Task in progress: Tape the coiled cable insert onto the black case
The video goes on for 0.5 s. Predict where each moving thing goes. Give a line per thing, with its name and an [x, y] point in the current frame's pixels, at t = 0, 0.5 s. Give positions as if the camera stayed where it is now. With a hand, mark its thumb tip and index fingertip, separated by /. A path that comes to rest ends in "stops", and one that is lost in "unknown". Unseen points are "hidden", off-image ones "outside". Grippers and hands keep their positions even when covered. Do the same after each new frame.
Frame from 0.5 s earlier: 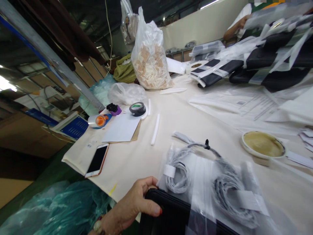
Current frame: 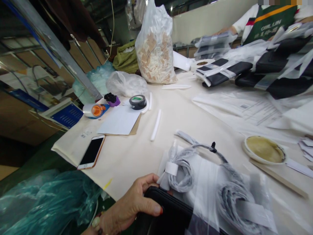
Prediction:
black case with coiled cable insert: [201, 199] [187, 199]
left hand: [163, 216]/[166, 190] [165, 208]/[165, 189]

